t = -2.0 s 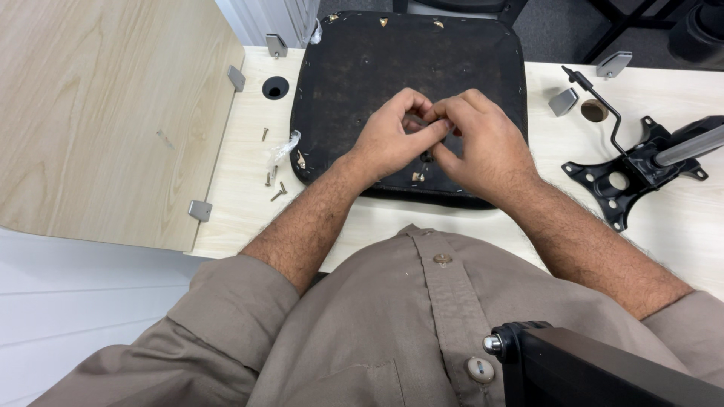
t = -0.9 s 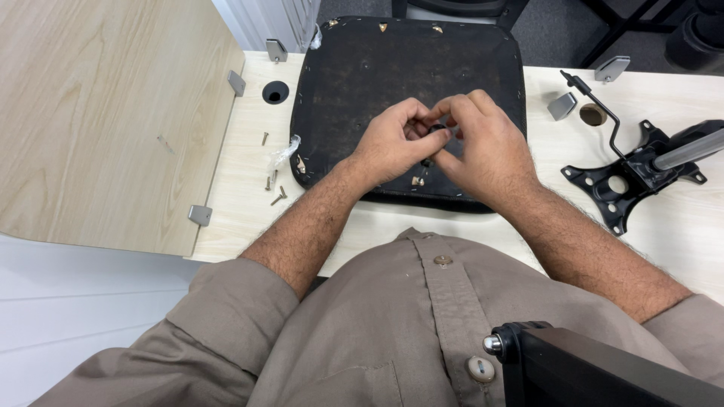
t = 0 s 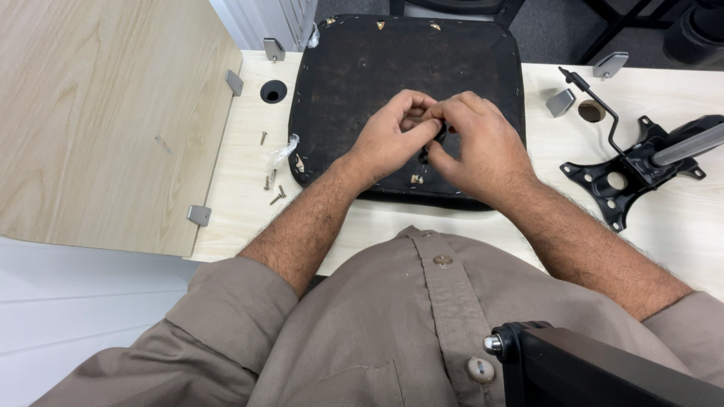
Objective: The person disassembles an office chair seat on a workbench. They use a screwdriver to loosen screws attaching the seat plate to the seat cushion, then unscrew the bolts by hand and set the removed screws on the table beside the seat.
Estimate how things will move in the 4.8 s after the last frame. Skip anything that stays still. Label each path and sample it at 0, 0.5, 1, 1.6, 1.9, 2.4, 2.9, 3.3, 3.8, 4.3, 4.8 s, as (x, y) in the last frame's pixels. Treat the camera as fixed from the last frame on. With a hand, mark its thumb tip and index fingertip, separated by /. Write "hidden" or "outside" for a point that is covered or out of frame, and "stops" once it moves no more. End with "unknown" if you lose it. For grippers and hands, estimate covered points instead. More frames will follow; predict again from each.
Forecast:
left hand: (437, 126)/(434, 109) (442, 124)/(438, 111) (445, 130)/(436, 116) (439, 130)/(436, 114) (433, 130)/(438, 112) (439, 125)/(443, 108) (445, 122)/(441, 105) (448, 126)/(437, 114) (449, 127)/(441, 115) (446, 124)/(447, 114) (446, 129)/(449, 113)
right hand: (434, 146)/(436, 119) (436, 141)/(439, 117) (438, 142)/(442, 115) (433, 146)/(440, 117) (427, 149)/(435, 114) (431, 148)/(434, 120) (434, 147)/(440, 118) (435, 139)/(450, 112) (434, 146)/(443, 110) (437, 147)/(438, 111) (438, 149)/(435, 122)

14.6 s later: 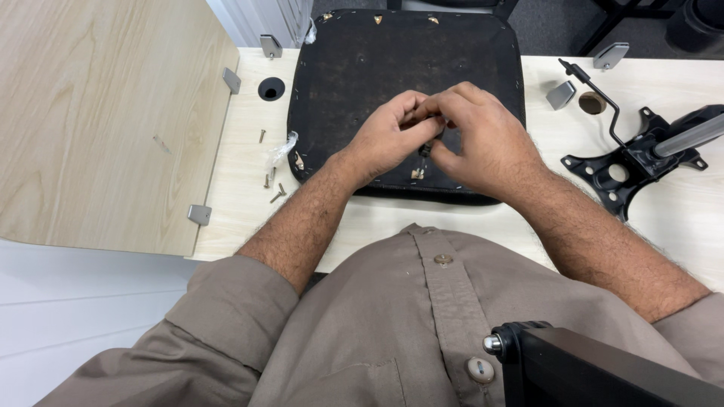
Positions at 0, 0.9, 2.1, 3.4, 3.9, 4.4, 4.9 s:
black-handled screwdriver: (430, 144) (434, 140) (448, 131) (444, 136) (451, 118) (474, 118) (454, 130)
metal screw: (420, 172) (420, 172) (420, 172) (423, 172) (426, 156) (373, 158) (280, 181)
left hand: (438, 123)/(439, 112) (445, 126)/(442, 107) (410, 165)/(417, 152) (421, 181)/(426, 174) (430, 158)/(426, 157) (379, 165)/(379, 162) (284, 184)/(282, 180)
right hand: (430, 145)/(428, 114) (438, 144)/(440, 115) (439, 141)/(449, 115) (446, 145)/(436, 131) (439, 130)/(442, 104) (462, 122)/(476, 98) (444, 135)/(452, 116)

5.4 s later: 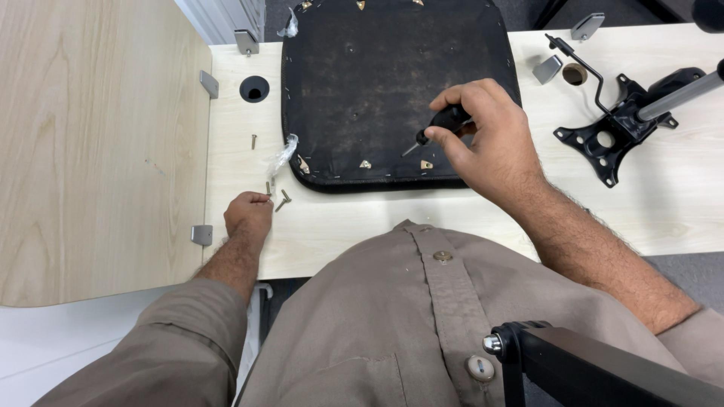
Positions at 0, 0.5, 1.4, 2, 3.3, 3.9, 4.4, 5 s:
black-handled screwdriver: (442, 123) (444, 127) (446, 125) (445, 129) (426, 120) (418, 129) stops
black chair seat cushion: (399, 90) (396, 83) (416, 82) (420, 83) stops
left hand: (271, 205)/(268, 203) (296, 171)/(286, 175) (351, 182)/(345, 201) (374, 176)/(368, 182) (429, 107)/(434, 93) stops
right hand: (430, 131)/(440, 110) (432, 134)/(444, 114) (435, 134)/(445, 115) (434, 138)/(444, 119) (416, 136)/(433, 99) (424, 129)/(428, 98) (424, 130)/(423, 106) (424, 128)/(426, 104)

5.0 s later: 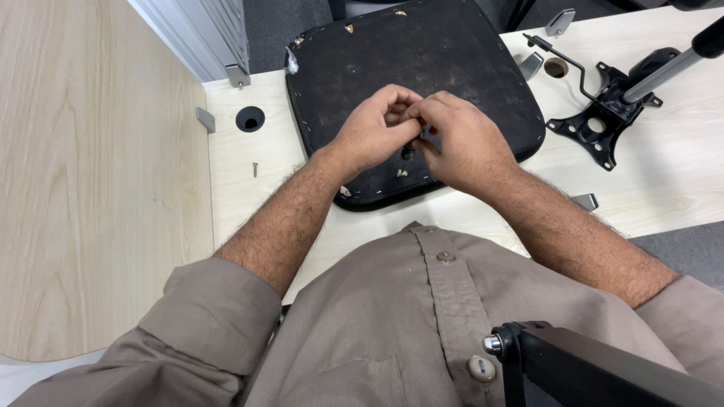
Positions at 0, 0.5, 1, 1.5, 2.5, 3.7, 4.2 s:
right hand: (415, 144)/(414, 121) (417, 141)/(417, 117) (418, 144)/(424, 118) stops

